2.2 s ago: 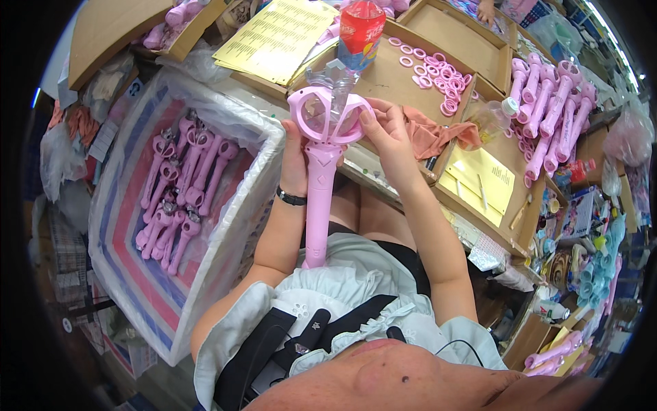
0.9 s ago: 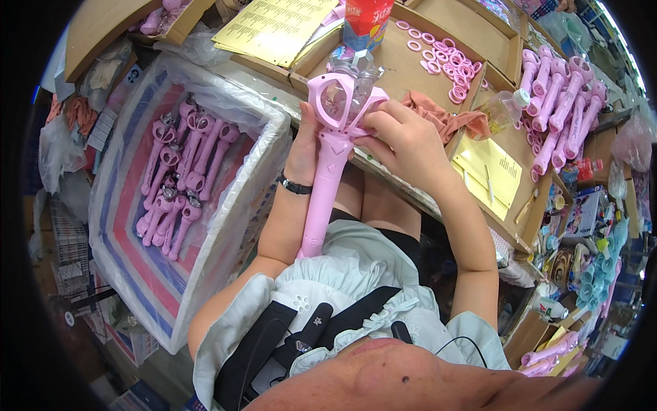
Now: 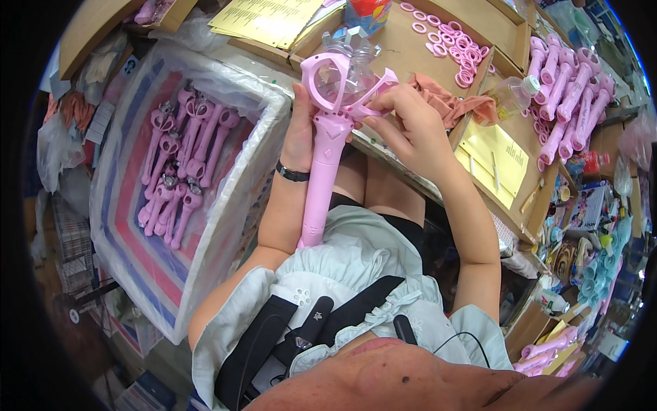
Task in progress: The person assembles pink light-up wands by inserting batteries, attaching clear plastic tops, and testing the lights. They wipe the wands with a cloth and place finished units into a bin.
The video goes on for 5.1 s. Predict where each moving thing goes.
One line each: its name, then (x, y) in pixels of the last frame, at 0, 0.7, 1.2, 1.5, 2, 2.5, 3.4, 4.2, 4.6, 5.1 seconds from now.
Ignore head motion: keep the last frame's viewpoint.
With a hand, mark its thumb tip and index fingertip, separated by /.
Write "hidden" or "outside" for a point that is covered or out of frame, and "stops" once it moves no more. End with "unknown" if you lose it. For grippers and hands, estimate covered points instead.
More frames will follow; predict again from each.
pink wand with silver crown: (328, 142) (330, 145) (329, 144) (330, 145) (332, 145) (330, 144) (332, 144) (324, 127) (333, 118) (336, 132)
left hand: (288, 85)/(345, 80) (295, 83)/(348, 82) (297, 80)/(349, 81) (299, 81)/(350, 81) (302, 82)/(351, 84) (300, 84)/(349, 87) (288, 86)/(349, 87) (279, 68)/(336, 60) (276, 68)/(332, 55) (255, 95)/(323, 62)
right hand: (371, 122)/(378, 110) (370, 127)/(376, 117) (369, 126)/(375, 119) (371, 123)/(375, 116) (364, 122)/(370, 117) (359, 123)/(364, 114) (367, 116)/(370, 103) (365, 151)/(368, 146) (332, 197)/(340, 164) (350, 205)/(356, 172)

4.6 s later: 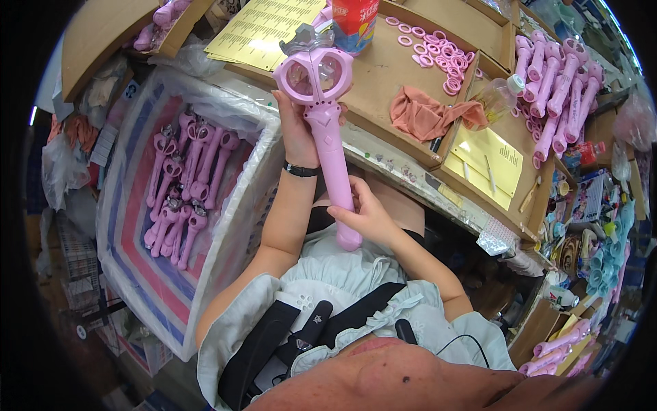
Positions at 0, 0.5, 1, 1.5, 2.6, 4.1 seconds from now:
pink wand with silver crown: (326, 136) (331, 149) (326, 151) (326, 154) (365, 227) (366, 230)
small white screwdriver: (490, 175) (490, 175) (491, 168) (441, 170) (421, 243) (416, 242)
left hand: (270, 92)/(321, 76) (252, 118)/(314, 83) (250, 126)/(307, 91) (252, 152)/(293, 96) (373, 259)/(345, 224) (366, 269)/(353, 230)
right hand: (331, 211)/(337, 179) (349, 218)/(353, 186) (492, 171)/(497, 172) (434, 176)/(439, 160) (420, 248)/(420, 245) (417, 250)/(424, 237)

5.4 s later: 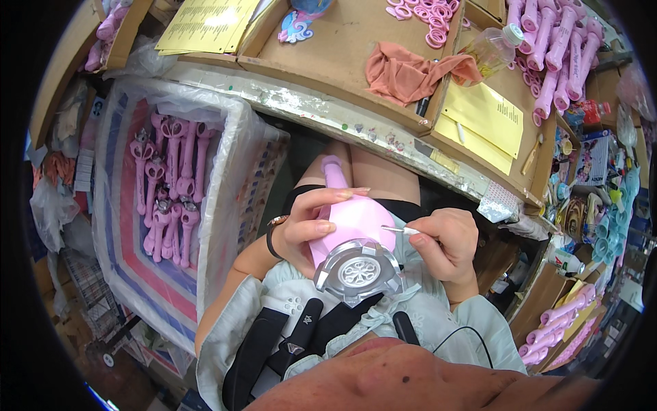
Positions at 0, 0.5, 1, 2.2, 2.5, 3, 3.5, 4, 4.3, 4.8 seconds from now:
pink wand with silver crown: (350, 218) (354, 195) (330, 94) (341, 106) (329, 106) (328, 109) stops
small white screwdriver: (407, 230) (420, 189) (377, 184) (377, 199) (372, 200) (373, 201) stops
left hand: (351, 280)/(334, 228) (333, 260)/(345, 152) (242, 61)/(323, 27) (282, 112)/(360, 84) (265, 86)/(330, 58) (250, 84)/(324, 52) (246, 89)/(318, 54) (246, 95)/(321, 58) (253, 100)/(330, 65) (250, 94)/(325, 58)
right hand: (409, 236)/(412, 231) (427, 194)/(424, 210) (333, 195)/(361, 181) (342, 202)/(367, 193) (337, 206)/(364, 192) (339, 206)/(364, 196) (338, 210)/(364, 199) (337, 212)/(363, 200) (339, 208)/(365, 198) (341, 208)/(365, 195)

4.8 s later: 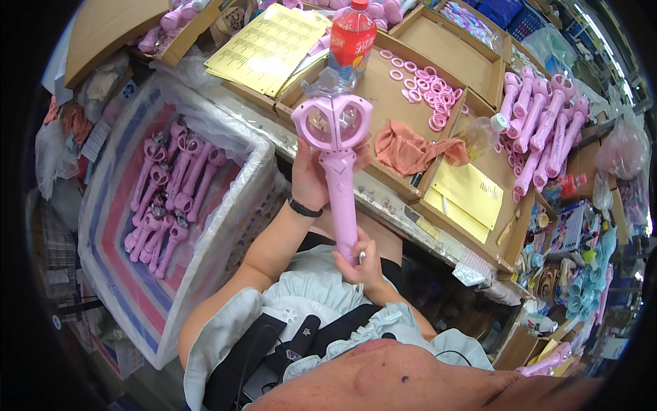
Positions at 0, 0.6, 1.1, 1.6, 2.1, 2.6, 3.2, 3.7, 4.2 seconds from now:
pink wand with silver crown: (339, 169) (342, 171) (346, 177) (325, 184) (325, 182) (332, 150) (237, 70) (268, 46) (267, 51)
small white screwdriver: (361, 257) (372, 242) (378, 233) (368, 262) (366, 260) (364, 239) (367, 240) (425, 246) (505, 224)
left hand: (287, 138)/(348, 125) (356, 197)/(361, 170) (344, 183)/(351, 165) (252, 164)/(324, 126) (259, 162)/(325, 132) (357, 222)/(349, 188) (238, 84)/(235, 76) (258, 63)/(253, 48) (194, 164)/(193, 150)
right hand: (333, 254)/(356, 246) (340, 254)/(360, 244) (361, 253)/(369, 241) (341, 264)/(362, 255) (340, 260)/(362, 253) (336, 237)/(361, 230) (359, 242)/(362, 236) (415, 245)/(417, 240) (504, 225)/(509, 230)

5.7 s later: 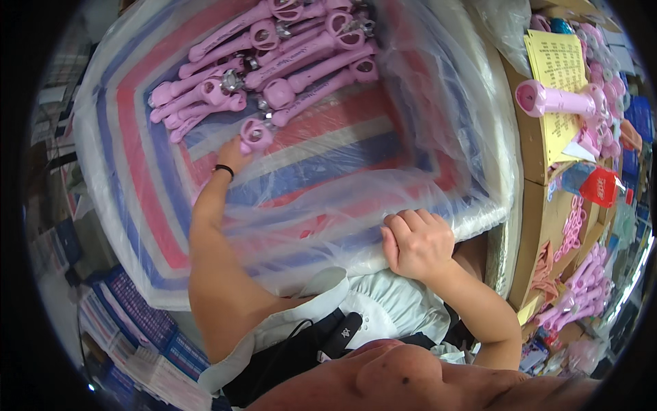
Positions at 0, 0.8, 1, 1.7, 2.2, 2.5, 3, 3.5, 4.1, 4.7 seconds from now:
pink wand with silver crown: (238, 152) (329, 120) stops
pair of pink wands: (200, 105) (200, 105) (200, 105) (201, 103) (284, 147) (354, 157) (345, 159) (341, 163) stops
pair of pink wands: hidden hidden hidden hidden (209, 113) (209, 113) (209, 113) (206, 114) (216, 122) (213, 165)
left hand: (251, 153)/(240, 139) (361, 120)/(355, 100) (346, 112)/(340, 98) (201, 107)/(195, 93) (283, 160)/(281, 148) (349, 173)/(353, 156) (363, 174)/(361, 154) (204, 134)/(197, 110) (216, 139)/(207, 125) (218, 176)/(210, 155)
right hand: (386, 230)/(394, 228) (386, 228)/(394, 225) (389, 230)/(394, 225) (390, 234)/(397, 228) (382, 230)/(396, 232) (378, 229)/(395, 231) (386, 231)/(395, 225) (400, 235)/(402, 227) (401, 236)/(404, 228) (386, 226)/(399, 229)

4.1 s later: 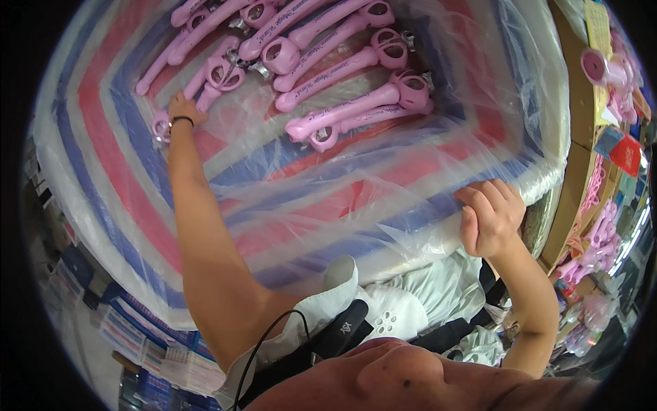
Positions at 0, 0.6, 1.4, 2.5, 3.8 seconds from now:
pair of pink wands: (200, 95) (202, 144) (363, 82) (354, 69) (354, 69)
pair of pink wands: (203, 21) (203, 21) (203, 21) (234, 24) (364, 121)
left hand: (203, 115)/(190, 101) (213, 156)/(199, 135) (355, 97)/(350, 73) (231, 60)/(217, 44) (235, 68)/(222, 53)
right hand: (462, 208)/(464, 198) (446, 198)/(460, 200) (442, 202)/(457, 203) (440, 205)/(460, 205) (443, 200)/(459, 203)

